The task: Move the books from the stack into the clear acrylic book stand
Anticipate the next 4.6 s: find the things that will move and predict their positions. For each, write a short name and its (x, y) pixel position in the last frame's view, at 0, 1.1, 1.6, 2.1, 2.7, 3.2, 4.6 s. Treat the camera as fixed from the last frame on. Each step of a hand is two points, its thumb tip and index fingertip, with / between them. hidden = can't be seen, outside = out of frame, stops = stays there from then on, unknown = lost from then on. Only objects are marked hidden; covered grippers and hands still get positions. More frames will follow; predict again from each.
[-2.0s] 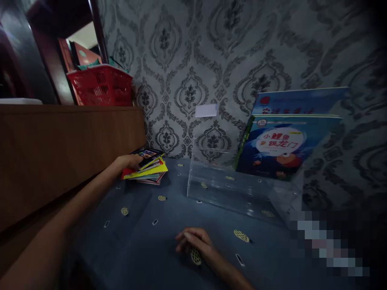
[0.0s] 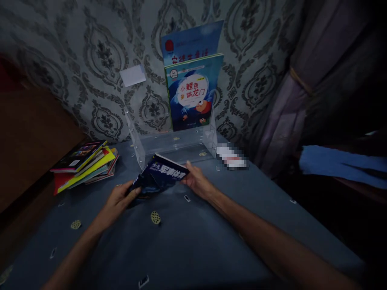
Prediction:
dark blue military sports book: (156, 179) (170, 198) (171, 197) (160, 199) stops
left hand: (142, 188)/(144, 194) (163, 178)/(166, 172) (163, 180)/(166, 176) (190, 206)/(181, 192) (184, 199)/(182, 203) (147, 200)/(149, 195) (161, 236)/(163, 226)
right hand: (187, 161)/(177, 173) (186, 181)/(180, 177) (190, 178)/(184, 175) (185, 177)/(180, 179) (190, 172)/(184, 175) (182, 189)/(180, 190) (167, 237)/(161, 212)

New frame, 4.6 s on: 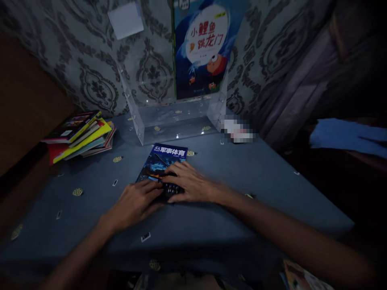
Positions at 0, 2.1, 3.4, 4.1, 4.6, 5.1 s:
dark blue military sports book: (162, 171) (193, 125) (192, 179) (163, 180) (158, 177) (156, 177)
left hand: (162, 201)/(164, 193) (179, 141)/(177, 136) (178, 171)/(190, 166) (186, 170)/(181, 166) (174, 173)/(176, 159) (175, 174)/(177, 158)

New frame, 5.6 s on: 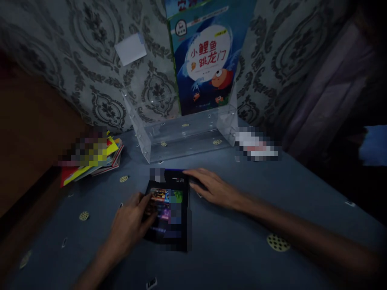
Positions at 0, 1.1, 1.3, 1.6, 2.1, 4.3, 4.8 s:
dark blue military sports book: (166, 208) (163, 188) (163, 188) (164, 187) (164, 185) hidden (194, 179)
right hand: (190, 185)/(180, 174) (174, 180)/(170, 170) (176, 179)/(170, 170) (179, 174)/(171, 170) (179, 176)/(172, 175) unknown

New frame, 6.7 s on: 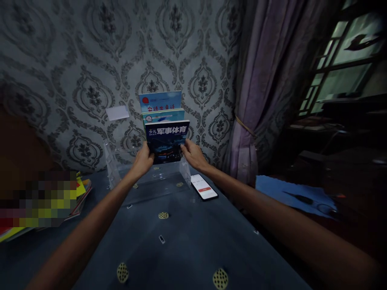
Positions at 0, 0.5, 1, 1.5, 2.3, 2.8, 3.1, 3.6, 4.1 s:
dark blue military sports book: (166, 142) (168, 148) (168, 149) (169, 152) (169, 155) stops
left hand: (151, 154)/(153, 142) (156, 157)/(155, 146) (157, 157)/(156, 149) (158, 156)/(156, 152) (155, 154)/(154, 161) (155, 155)/(155, 161) (155, 154)/(156, 160) (157, 156)/(157, 159) (160, 159)/(157, 160)
right hand: (181, 144)/(180, 146) (183, 148)/(184, 151) (185, 147)/(182, 149) (185, 149)/(184, 150) (184, 148)/(181, 145) (186, 150)/(184, 155) (186, 153)/(184, 156) (188, 156)/(186, 157) (172, 174)/(168, 169)

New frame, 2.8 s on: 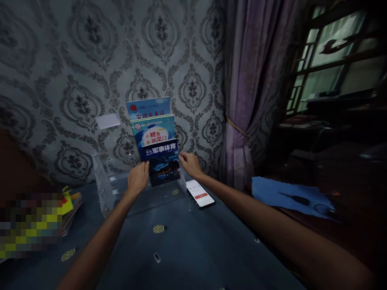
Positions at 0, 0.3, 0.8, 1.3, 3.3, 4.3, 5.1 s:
magenta and black mystery book: hidden hidden hidden hidden outside (120, 274) (126, 283)
left hand: (147, 163)/(148, 170) (147, 162)/(149, 168) (149, 165)/(150, 168) (152, 168)/(149, 168) outside/(13, 252) outside (104, 260)/(116, 250)
right hand: (179, 157)/(178, 161) (179, 159)/(177, 163) (181, 162)/(179, 164) (163, 184)/(159, 179) outside outside (146, 284)/(143, 276)

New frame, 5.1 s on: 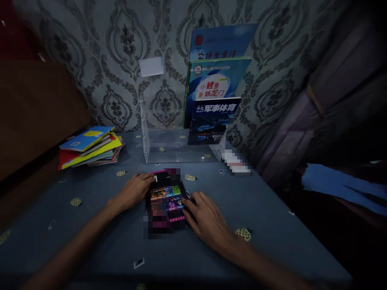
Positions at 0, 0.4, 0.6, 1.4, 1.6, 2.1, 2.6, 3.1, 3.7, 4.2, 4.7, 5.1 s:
magenta and black mystery book: (167, 201) (169, 201) (170, 202) (169, 198) (169, 199) (163, 198) (165, 197) (166, 198) (168, 222) (167, 233) (178, 178) (168, 192)
left hand: (150, 184)/(157, 181) (154, 183)/(160, 178) (155, 183)/(160, 178) (178, 222)/(187, 212) (156, 191)/(160, 183) (155, 184)/(160, 175) (146, 212)/(155, 199) (148, 216)/(156, 200) (151, 277)/(163, 231) (138, 234)/(141, 207) (158, 154)/(161, 156) (170, 164)/(169, 165)
right hand: (185, 207)/(181, 202) (163, 186)/(157, 180) (171, 178)/(164, 173) (172, 179)/(165, 173) (172, 179)/(164, 173) (173, 182)/(171, 175) (157, 213)/(153, 212) (184, 215)/(177, 219) (182, 211)/(176, 193) (204, 247)/(190, 215) (191, 188)/(184, 195) (194, 177)/(191, 180)

